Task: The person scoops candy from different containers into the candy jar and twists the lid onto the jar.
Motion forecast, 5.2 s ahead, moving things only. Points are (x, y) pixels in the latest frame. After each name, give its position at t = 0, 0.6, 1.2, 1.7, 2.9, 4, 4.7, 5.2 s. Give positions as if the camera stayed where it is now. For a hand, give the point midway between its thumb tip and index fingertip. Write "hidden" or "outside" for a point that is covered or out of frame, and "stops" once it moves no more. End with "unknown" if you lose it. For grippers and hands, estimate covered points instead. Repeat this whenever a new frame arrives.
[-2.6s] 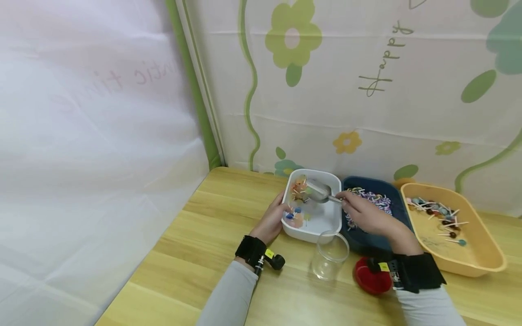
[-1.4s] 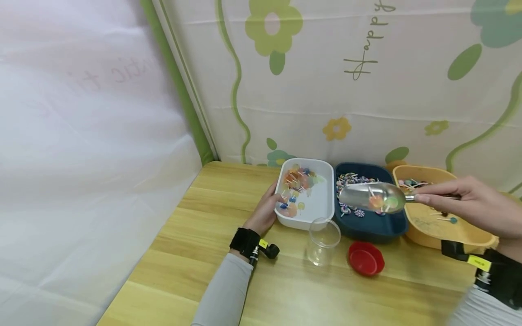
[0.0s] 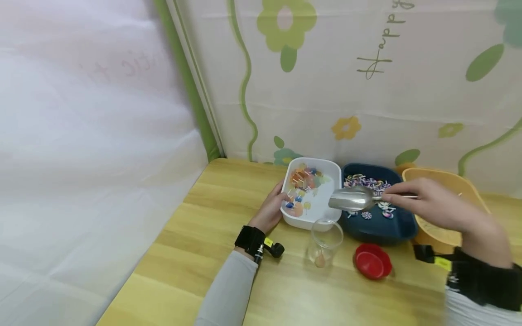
metal scoop: (357, 199) (329, 204) (306, 208) (306, 206) (312, 193) (385, 193) (381, 223) (378, 212)
right hand: (386, 201) (343, 204) (323, 211) (325, 208) (335, 200) (426, 195) (416, 217) (413, 207)

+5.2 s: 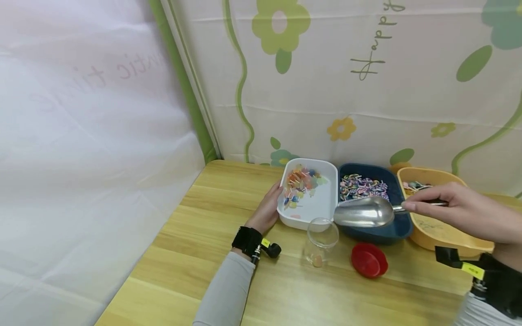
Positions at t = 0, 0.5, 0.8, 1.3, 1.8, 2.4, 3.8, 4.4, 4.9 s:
metal scoop: (372, 213) (326, 204) (314, 204) (303, 200) (303, 203) (307, 196) (364, 163) (384, 192) (371, 219)
right hand: (406, 208) (350, 204) (332, 205) (321, 204) (328, 206) (334, 201) (407, 179) (434, 195) (414, 211)

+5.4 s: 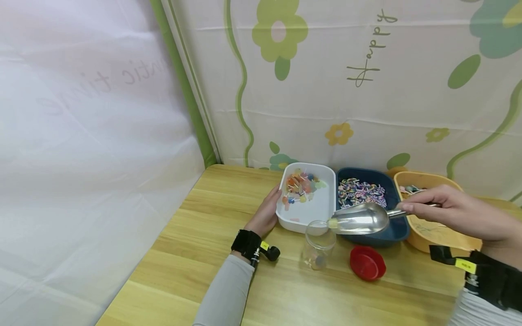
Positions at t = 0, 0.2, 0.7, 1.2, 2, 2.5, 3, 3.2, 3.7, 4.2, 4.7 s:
metal scoop: (367, 218) (366, 214) (332, 200) (322, 203) (302, 200) (301, 207) (304, 206) (304, 204) (305, 202) (310, 196) (323, 185)
right hand: (408, 210) (406, 206) (357, 199) (336, 200) (317, 204) (320, 207) (326, 206) (328, 205) (330, 202) (337, 197) (353, 188)

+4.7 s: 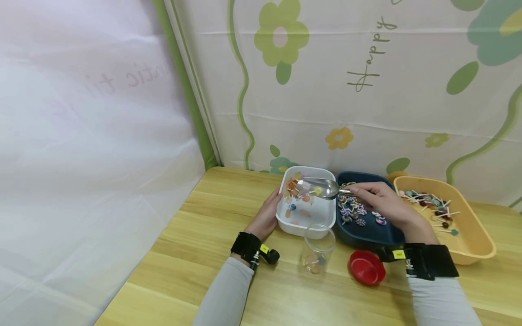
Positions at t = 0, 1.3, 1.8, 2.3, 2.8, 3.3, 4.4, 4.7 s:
metal scoop: (323, 188) (364, 224) (364, 227) (364, 228) (339, 203) (325, 205) (307, 198) (302, 201)
right hand: (352, 191) (403, 214) (403, 217) (403, 215) (372, 201) (344, 203) (321, 203) (317, 205)

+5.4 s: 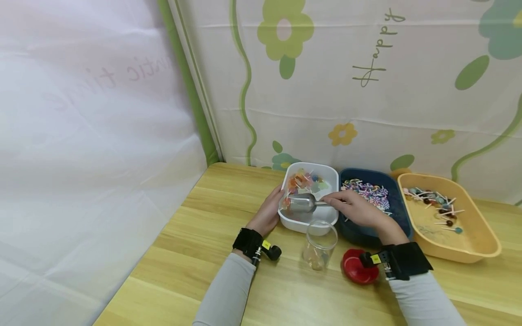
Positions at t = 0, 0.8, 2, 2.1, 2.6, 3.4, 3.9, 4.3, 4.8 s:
metal scoop: (303, 203) (305, 197) (337, 170) (343, 171) (370, 197) (372, 228) (370, 226) (346, 195) (326, 195)
right hand: (326, 203) (330, 198) (372, 179) (379, 179) (414, 194) (413, 216) (411, 214) (380, 194) (349, 195)

